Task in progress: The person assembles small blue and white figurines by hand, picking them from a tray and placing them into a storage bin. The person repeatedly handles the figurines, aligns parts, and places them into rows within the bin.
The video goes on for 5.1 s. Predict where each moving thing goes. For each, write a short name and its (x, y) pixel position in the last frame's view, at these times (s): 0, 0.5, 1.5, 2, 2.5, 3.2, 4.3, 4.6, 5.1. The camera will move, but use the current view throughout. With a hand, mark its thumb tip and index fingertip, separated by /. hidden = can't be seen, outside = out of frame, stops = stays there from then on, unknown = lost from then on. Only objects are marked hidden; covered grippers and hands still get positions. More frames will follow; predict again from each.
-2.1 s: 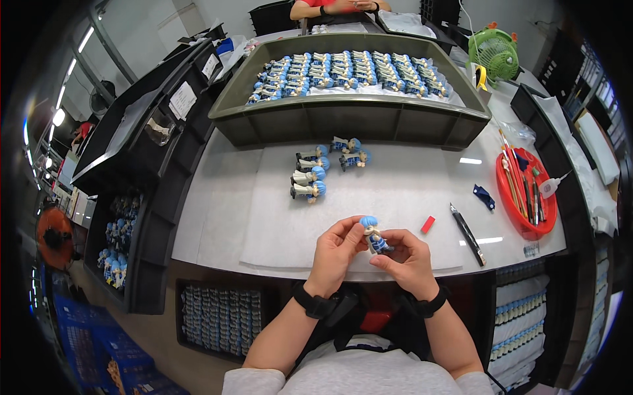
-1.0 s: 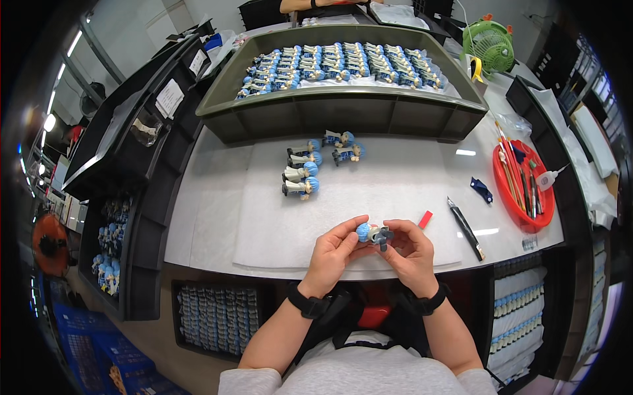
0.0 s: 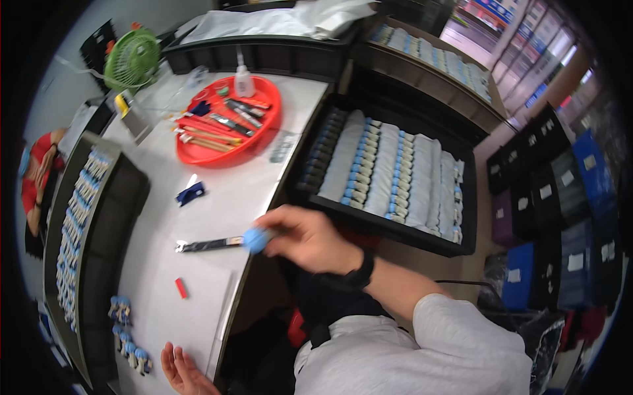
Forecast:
blue-haired figurine: (263, 238) (436, 218) hidden hidden hidden hidden hidden (433, 223) (433, 223)
blue-haired figurine: (141, 361) (141, 361) (141, 361) (162, 350) (187, 335) (191, 336) (196, 338) (198, 334) (438, 197)
left hand: (176, 362)/(165, 350) (172, 360)/(165, 350) (180, 372)/(170, 363) (152, 358)/(141, 352) (167, 353)/(162, 339) (183, 354)/(169, 342) (190, 353)/(171, 344) (183, 364)/(163, 352) (177, 360)/(169, 349)
right hand: (273, 248)/(262, 227) (435, 228)/(435, 216) (428, 179)/(427, 174) (251, 273)/(242, 271) (188, 342)/(174, 332) (203, 354)/(178, 330) (191, 348)/(180, 336) (207, 337)/(193, 328) (438, 203)/(438, 193)

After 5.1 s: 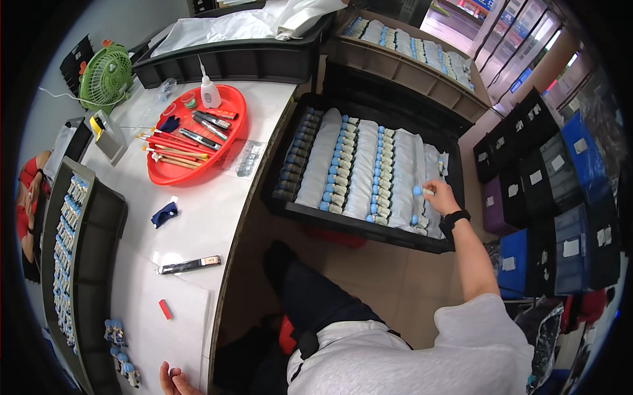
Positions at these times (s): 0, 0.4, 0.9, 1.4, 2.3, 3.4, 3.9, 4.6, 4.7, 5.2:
blue-haired figurine: (423, 192) hidden hidden hidden hidden hidden hidden (421, 212) (421, 212) hidden
blue-haired figurine: (131, 374) (131, 374) (131, 374) (142, 370) (169, 359) (174, 361) (177, 360) (424, 185) (427, 197) hidden
left hand: (173, 376)/(165, 366) (178, 377)/(168, 367) (190, 384)/(179, 378) (139, 371)/(126, 363) (171, 371)/(156, 359) (173, 368)/(162, 355) (184, 373)/(164, 366) (167, 380)/(162, 372) (168, 380)/(162, 372) (179, 372)/(170, 366)
right hand: (424, 197)/(423, 187) (420, 213)/(421, 205) (373, 162)/(371, 156) (196, 371)/(185, 369) (184, 356)/(158, 339) (188, 370)/(164, 348) (181, 363)/(166, 357) (424, 190)/(427, 184) (428, 200)/(430, 193) (430, 194)/(430, 186)

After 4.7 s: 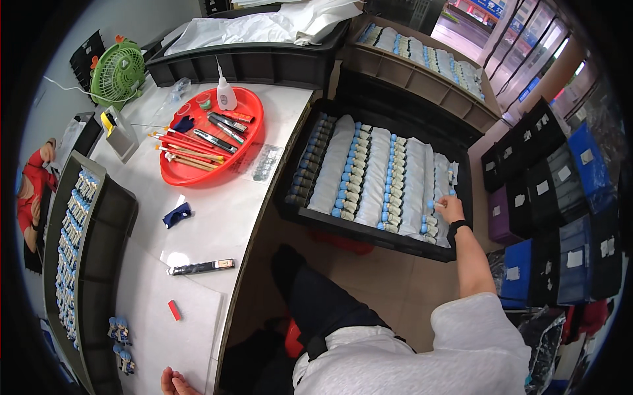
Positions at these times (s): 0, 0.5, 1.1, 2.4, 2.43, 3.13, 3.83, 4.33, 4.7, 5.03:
blue-haired figurine: (127, 363) (127, 363) (127, 363) (173, 370) (173, 370) (172, 366) (177, 370) (180, 367) (327, 184) (438, 195)
left hand: (172, 380)/(167, 372) (184, 372)/(175, 366) (154, 365)/(143, 358) (172, 372)/(159, 359) (173, 372)/(159, 359) (175, 369)/(165, 354) (176, 372)/(165, 358) (181, 379)/(160, 366) (172, 382)/(164, 371) (169, 380)/(163, 369)
right hand: (436, 208)/(439, 202) (438, 202)/(439, 194) (204, 351)/(195, 347) (196, 363)/(169, 347) (197, 363)/(169, 347) (198, 369)/(170, 347) (182, 350)/(171, 347) (186, 368)/(171, 358) (334, 196)/(332, 180) (438, 199)/(440, 191)

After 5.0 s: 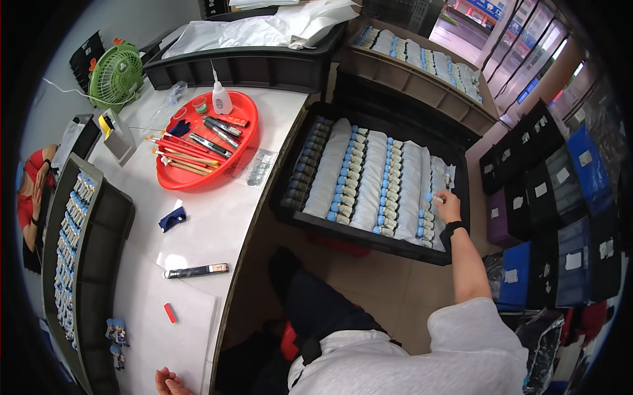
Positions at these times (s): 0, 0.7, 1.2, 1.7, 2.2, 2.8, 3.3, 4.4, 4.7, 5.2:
blue-haired figurine: (118, 356) (118, 356) (115, 351) (161, 378) (169, 365) (169, 366) stops
left hand: (166, 381)/(160, 371) (183, 375)/(175, 369) (124, 352)/(113, 343) (155, 375)/(146, 359) (167, 367)/(157, 355) stops
right hand: (435, 202)/(438, 195) (429, 175)/(433, 165) (234, 293)/(224, 288) (177, 364)/(166, 355) (176, 352)/(167, 346) (177, 357)/(165, 344) (194, 369)/(164, 344) (186, 350)/(167, 346) (184, 351)/(168, 347) (179, 352)/(167, 347)

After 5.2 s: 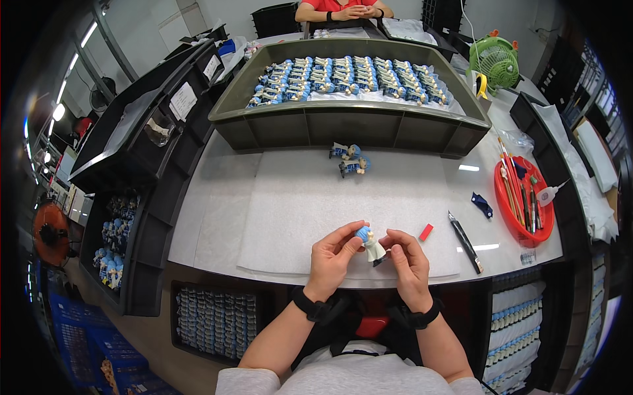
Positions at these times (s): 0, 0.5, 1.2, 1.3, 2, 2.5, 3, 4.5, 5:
blue-haired figurine: (371, 245) (365, 243) (530, 315) (529, 345) hidden hidden hidden hidden hidden
blue-haired figurine: (354, 166) (354, 166) (354, 166) (354, 166) (354, 166) (354, 166) (357, 167) (345, 209) (345, 209)
blue-haired figurine: (345, 151) (345, 151) (345, 151) (345, 151) (345, 151) (345, 151) (351, 150) (335, 195) (335, 195)
left hand: (360, 239)/(364, 222) (359, 247)/(362, 228) (333, 228)/(337, 219) (333, 226)/(335, 217) (338, 232)/(340, 221) (368, 230)/(375, 215) (358, 182)/(359, 158) (404, 108)/(413, 92) (411, 95)/(421, 81)
right hand: (394, 248)/(388, 233) (372, 258)/(379, 236) (522, 320)/(533, 315) (522, 349)/(532, 346) (498, 382)/(499, 379) (509, 296)/(513, 285) (400, 255)/(398, 245) (493, 267)/(499, 257) (496, 263)/(502, 251)

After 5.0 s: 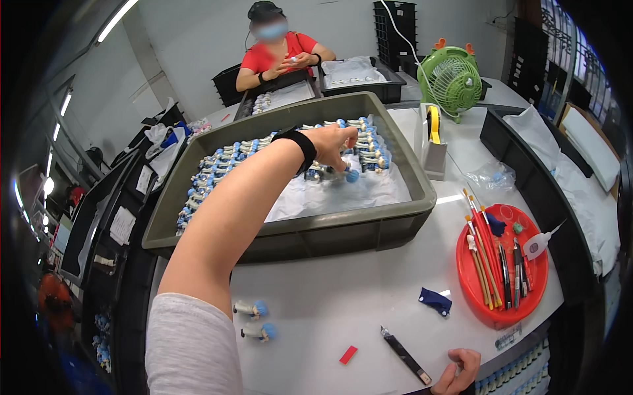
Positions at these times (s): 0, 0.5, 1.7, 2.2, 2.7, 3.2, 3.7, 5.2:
bunch of blue-haired figurines: (334, 172) (343, 198) (308, 343) stops
bunch of blue-haired figurines: (188, 219) (188, 219) (188, 219) (195, 220) (198, 223) (199, 224) (203, 224) (212, 283)
left hand: (334, 171)/(346, 146) (343, 211)/(352, 176) (280, 344)/(310, 312) (192, 243)/(198, 200) (196, 252)/(203, 204) (196, 251)/(202, 206) (199, 251)/(207, 212) (208, 299)/(221, 270)
right hand: (455, 363)/(463, 350) (455, 363)/(459, 352) (462, 352)/(463, 342) (467, 359)/(469, 348) (467, 361)/(468, 350) (464, 361)/(466, 350) (463, 362)/(465, 350) (466, 355)/(464, 348)

